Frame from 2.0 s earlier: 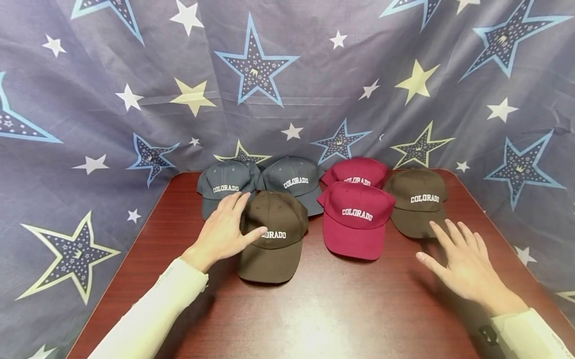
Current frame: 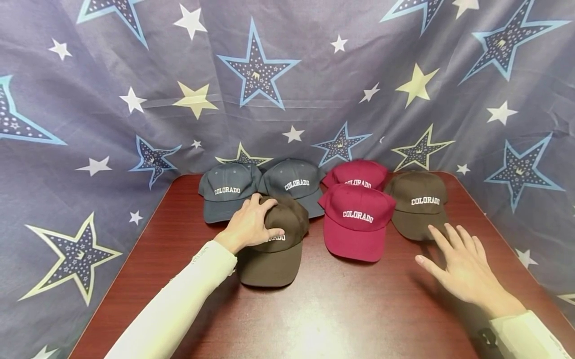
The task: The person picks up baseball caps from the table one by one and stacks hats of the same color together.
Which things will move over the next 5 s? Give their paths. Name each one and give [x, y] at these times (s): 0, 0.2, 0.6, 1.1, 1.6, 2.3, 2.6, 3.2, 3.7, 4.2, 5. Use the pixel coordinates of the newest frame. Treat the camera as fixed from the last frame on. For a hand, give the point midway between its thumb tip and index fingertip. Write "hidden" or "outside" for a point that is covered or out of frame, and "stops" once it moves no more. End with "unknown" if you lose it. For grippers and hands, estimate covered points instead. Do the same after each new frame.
brown Colorado baseball cap: [272, 240] [272, 240] [272, 243] [262, 253] [243, 276] [232, 289] stops
left hand: [274, 216] [273, 217] [273, 218] [264, 224] [245, 245] [234, 258] [234, 257] [235, 249] [222, 238] [216, 235] [198, 235]
right hand: [414, 240] [414, 240] [414, 241] [414, 242] [412, 242] [409, 243] [408, 244] [411, 240] [410, 226] [412, 211] [410, 188]

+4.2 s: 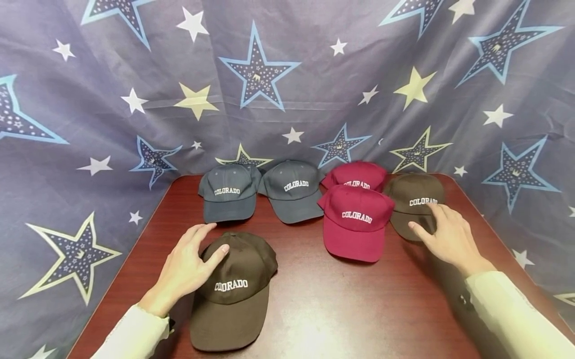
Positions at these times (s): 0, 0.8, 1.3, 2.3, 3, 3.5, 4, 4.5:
brown Colorado baseball cap: [416, 204] [416, 204] [415, 206] [414, 206] [418, 214] [426, 219] [430, 223] [423, 220]
left hand: [216, 234] [198, 235] unknown
right hand: [410, 212] [408, 189] [406, 185] [401, 187] [407, 194] [419, 195] [430, 194] [418, 190]

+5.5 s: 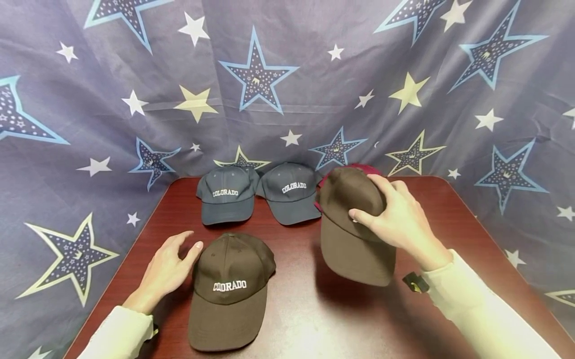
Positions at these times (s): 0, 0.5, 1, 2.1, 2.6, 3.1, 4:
brown Colorado baseball cap: [357, 225] [313, 235] [289, 244] [244, 268] [232, 270] [228, 283] [229, 285]
left hand: [191, 236] [191, 235] [192, 233] [188, 232] [183, 234] stops
right hand: [351, 192] [306, 202] [284, 210] [240, 230] [225, 233] [218, 251] [221, 253]

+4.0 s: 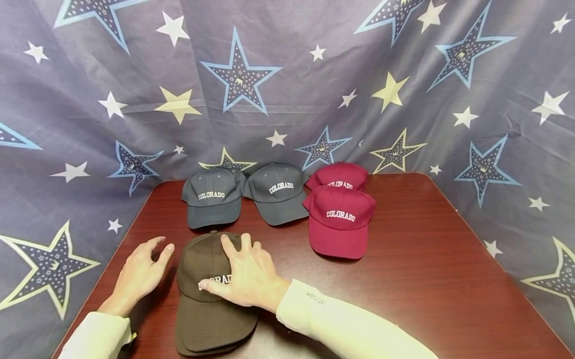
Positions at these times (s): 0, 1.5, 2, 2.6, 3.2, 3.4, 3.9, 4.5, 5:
left hand: [163, 240] [179, 224] [194, 209] [207, 187] [217, 178] [218, 176] [221, 181] [213, 190] [212, 191]
right hand: [207, 256] [317, 223] [341, 222] [355, 226] [367, 232] [369, 233] stops

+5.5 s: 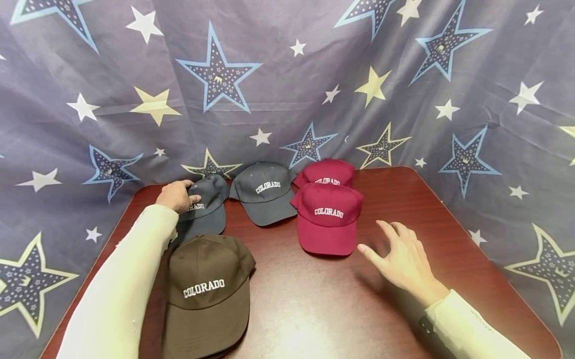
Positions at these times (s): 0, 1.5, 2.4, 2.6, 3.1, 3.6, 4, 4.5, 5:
blue-gray Colorado baseball cap: [200, 205] [218, 185] [259, 207] [267, 222] [281, 260] [288, 289] [294, 298] stops
left hand: [191, 190] [208, 163] [256, 181] [266, 196] [281, 234] [290, 264] [298, 272] [293, 268] [291, 266]

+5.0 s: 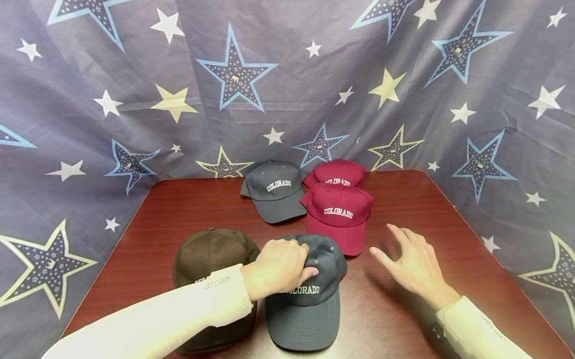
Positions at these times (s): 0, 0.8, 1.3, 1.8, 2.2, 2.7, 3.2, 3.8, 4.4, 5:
blue-gray Colorado baseball cap: [275, 189] [275, 189] [275, 189] [275, 189] [276, 189] [276, 190] [270, 199] [267, 205] stops
left hand: [301, 262] [281, 212] [274, 193] [281, 181] [285, 179] [282, 183] [270, 188] [262, 189] [263, 185] [262, 179]

